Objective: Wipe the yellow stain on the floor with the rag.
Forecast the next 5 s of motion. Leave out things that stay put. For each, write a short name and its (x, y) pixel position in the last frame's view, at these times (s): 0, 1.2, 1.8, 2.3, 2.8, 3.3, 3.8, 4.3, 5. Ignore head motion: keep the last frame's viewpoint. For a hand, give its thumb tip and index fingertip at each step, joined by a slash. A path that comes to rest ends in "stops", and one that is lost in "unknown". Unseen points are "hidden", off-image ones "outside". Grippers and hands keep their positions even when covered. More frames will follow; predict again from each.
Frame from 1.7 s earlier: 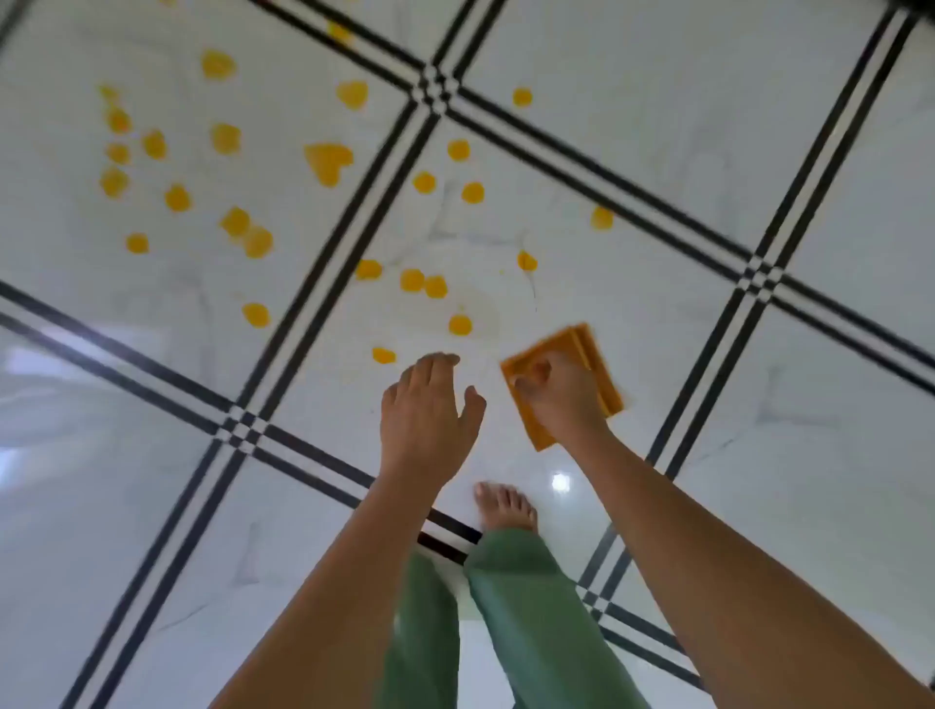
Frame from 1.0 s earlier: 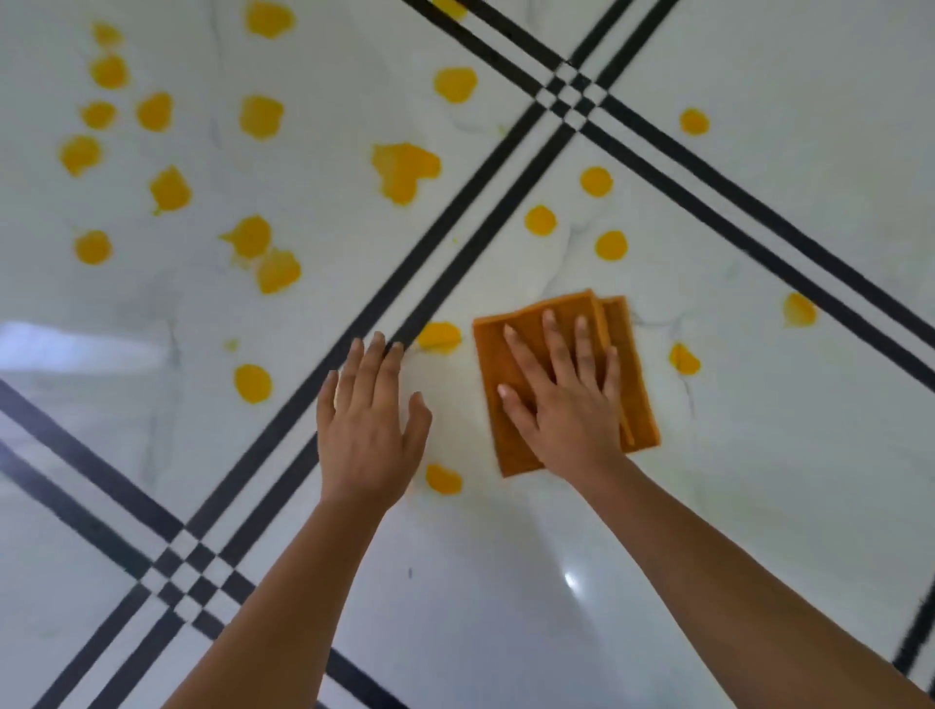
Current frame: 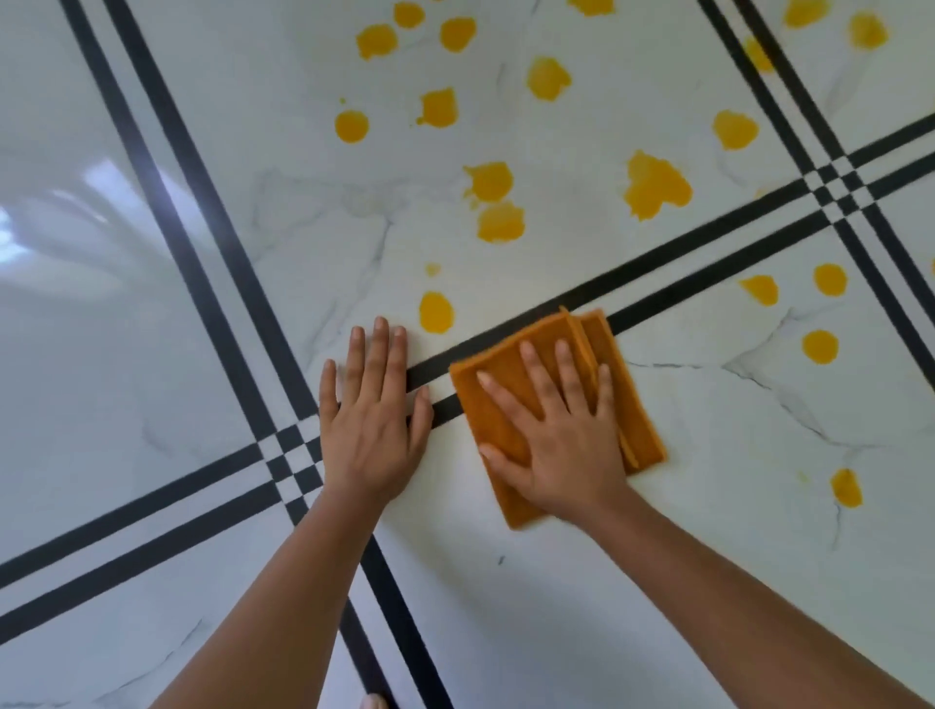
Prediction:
orange rag: (557, 414) (559, 360) (734, 469) (768, 405) (860, 402) outside (933, 356) (919, 227) (776, 301)
left hand: (419, 387)/(389, 327) (412, 401)/(380, 338) (599, 414)/(573, 337) (802, 430)/(781, 353) (907, 467)/(894, 372) outside outside outside (795, 347)/(821, 285)
right hand: (484, 430)/(492, 356) (489, 372)/(494, 307) (663, 464)/(669, 399) (874, 476)/(881, 433) outside outside outside outside (891, 308)/(900, 291)

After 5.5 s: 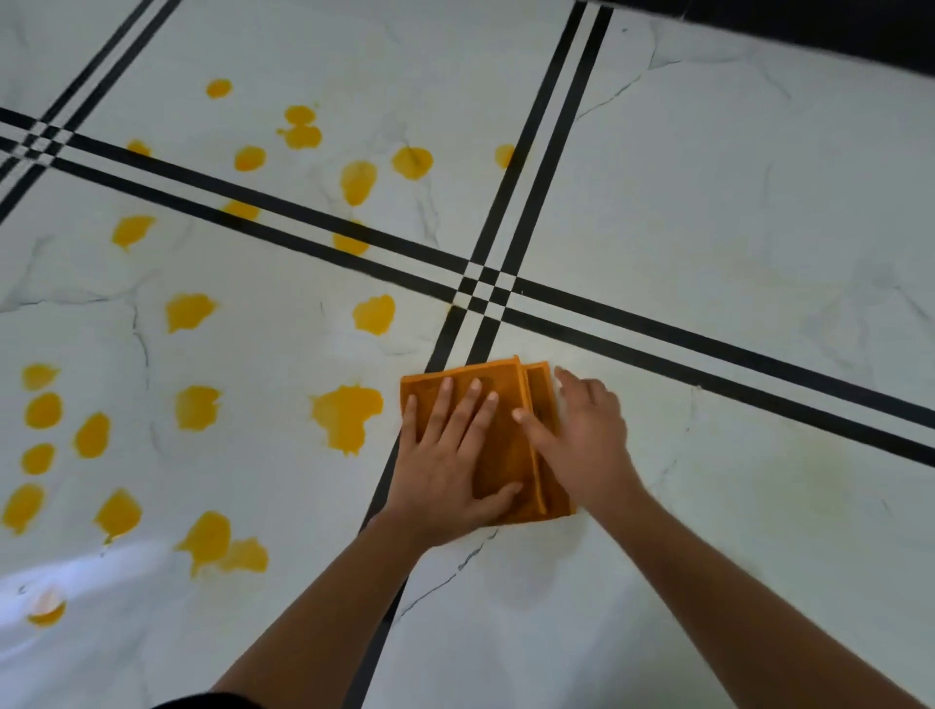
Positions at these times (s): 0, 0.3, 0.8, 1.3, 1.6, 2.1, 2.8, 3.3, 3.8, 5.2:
orange rag: (488, 443) (475, 443) (405, 308) (419, 341) (397, 363) (353, 344) (375, 372) (389, 425) (380, 441) (161, 683)
left hand: (518, 472)/(490, 393) (447, 412)/(412, 353) (311, 343)/(283, 298) (316, 368)/(290, 343) (296, 422)/(258, 396) (310, 489)/(259, 463) (327, 489)/(279, 458) (318, 489)/(260, 463) (413, 426)/(348, 378) (193, 608)/(108, 611)
right hand: (519, 400)/(556, 366) (508, 396)/(512, 406) (358, 308)/(383, 297) (378, 385)/(344, 357) (358, 410)/(329, 375) (302, 383)/(276, 340) (327, 425)/(302, 367) (345, 473)/(313, 415) (395, 362)/(387, 329) (253, 519)/(250, 464)

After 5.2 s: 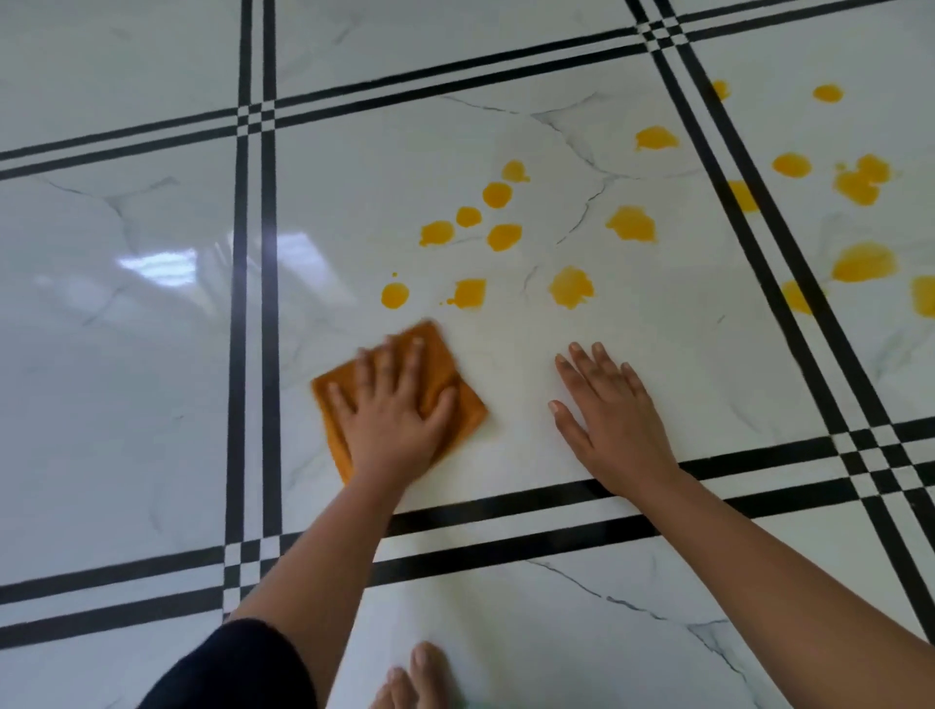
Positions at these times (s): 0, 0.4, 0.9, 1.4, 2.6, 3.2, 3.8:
orange rag: (397, 405) (416, 405) (540, 407) (589, 358) (757, 360) outside outside
left hand: (451, 392)/(417, 336) (473, 393)/(431, 338) (602, 417)/(588, 343) (651, 372)/(647, 300) (731, 290)/(721, 233) (835, 275)/(817, 219) (918, 337)/(925, 276)
right hand: (555, 397)/(560, 356) (575, 399)/(582, 348) (652, 377)/(665, 333) (686, 344)/(693, 316) (704, 337)/(729, 287) (890, 259)/(928, 227) outside

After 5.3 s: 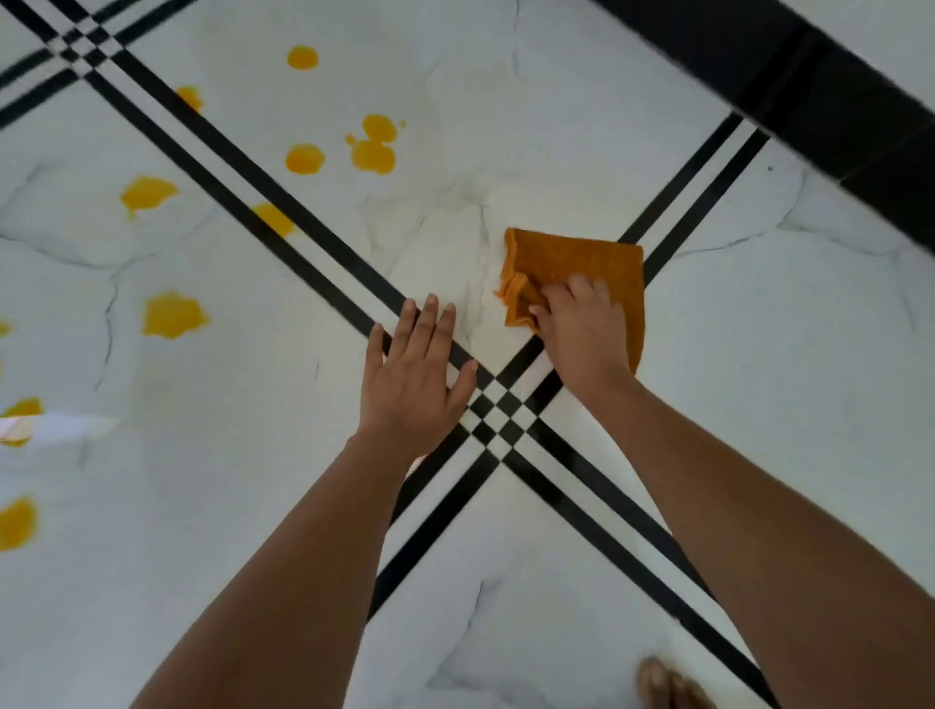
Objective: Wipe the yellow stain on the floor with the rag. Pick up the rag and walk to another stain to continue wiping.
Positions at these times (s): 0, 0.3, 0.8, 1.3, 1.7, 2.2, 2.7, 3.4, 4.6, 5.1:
orange rag: (574, 295) (585, 383) hidden hidden hidden hidden hidden outside (343, 159) (418, 167)
left hand: (472, 358)/(447, 298) (472, 401)/(410, 314) unknown
right hand: (539, 298)/(547, 295) (596, 316)/(599, 345) unknown

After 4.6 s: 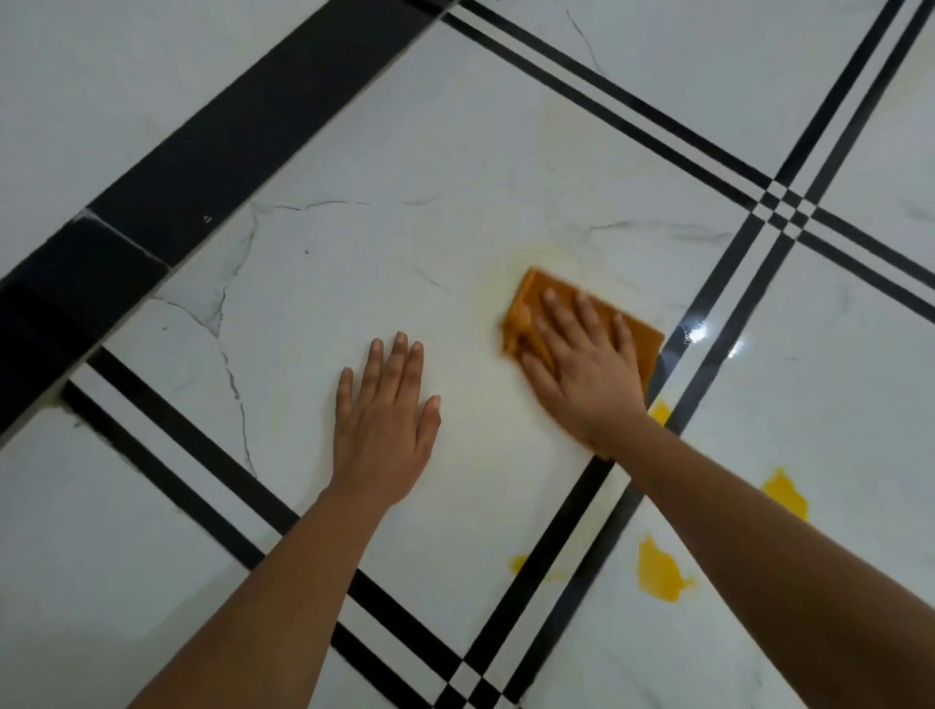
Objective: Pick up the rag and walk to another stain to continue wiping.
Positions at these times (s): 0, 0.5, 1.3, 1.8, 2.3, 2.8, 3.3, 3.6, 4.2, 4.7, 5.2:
orange rag: (583, 355) (561, 289) (587, 411) (634, 384) (549, 535) (566, 532) (685, 536) (756, 576) outside outside outside
left hand: (433, 394)/(411, 341) (452, 352)/(428, 297) (630, 453)/(626, 369) (704, 422)/(684, 336) (623, 591)/(599, 486) (579, 513)/(541, 437) (520, 532)/(503, 461) (635, 523)/(618, 451) (827, 588)/(809, 509) outside/(931, 513) (930, 555)/(914, 483)
right hand: (529, 348)/(533, 298) (502, 276)/(513, 233) (695, 400)/(690, 361) (775, 413)/(783, 374) (704, 533)/(702, 482) (672, 534)/(670, 476) (610, 558)/(613, 478) (678, 603)/(677, 519) (854, 610)/(891, 551) outside/(920, 664) outside

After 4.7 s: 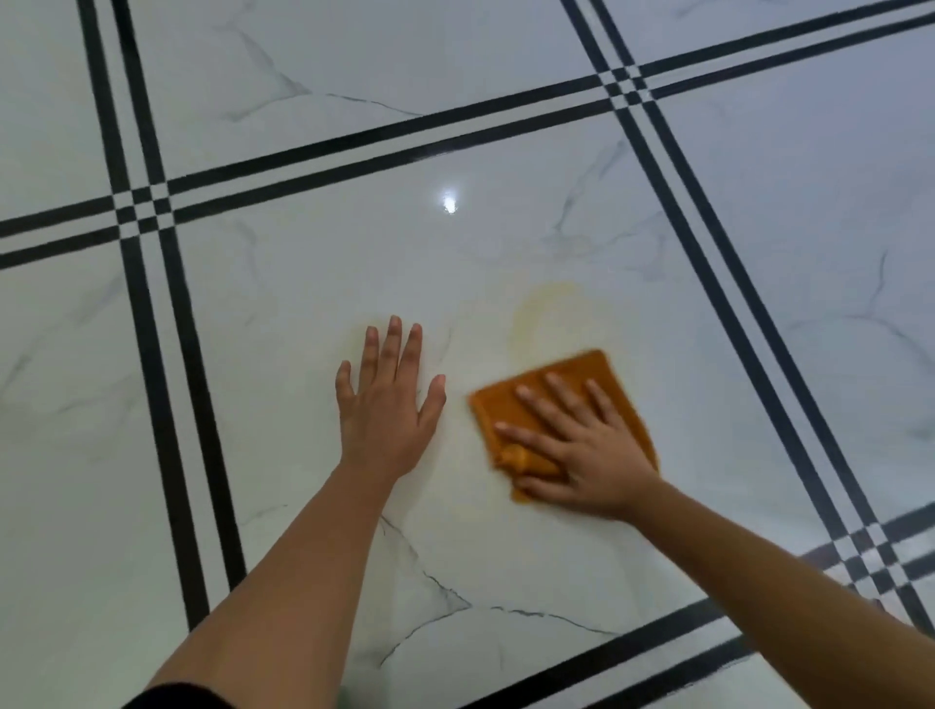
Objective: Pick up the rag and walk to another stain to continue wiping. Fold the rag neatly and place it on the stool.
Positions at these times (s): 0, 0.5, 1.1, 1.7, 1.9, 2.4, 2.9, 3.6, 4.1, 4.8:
orange rag: (564, 428) (597, 367) (396, 354) (261, 358) (192, 439) (115, 427) hidden hidden hidden hidden
left hand: (435, 379)/(412, 326) (416, 364)/(396, 313) (304, 398)/(278, 343) (144, 490)/(96, 453) (111, 509)/(67, 474) (42, 580)/outside unknown
right hand: (514, 476)/(496, 415) (546, 388)/(542, 332) (349, 399)/(334, 342) (215, 406)/(191, 350) (161, 506)/(118, 461) (85, 422)/(118, 408) unknown

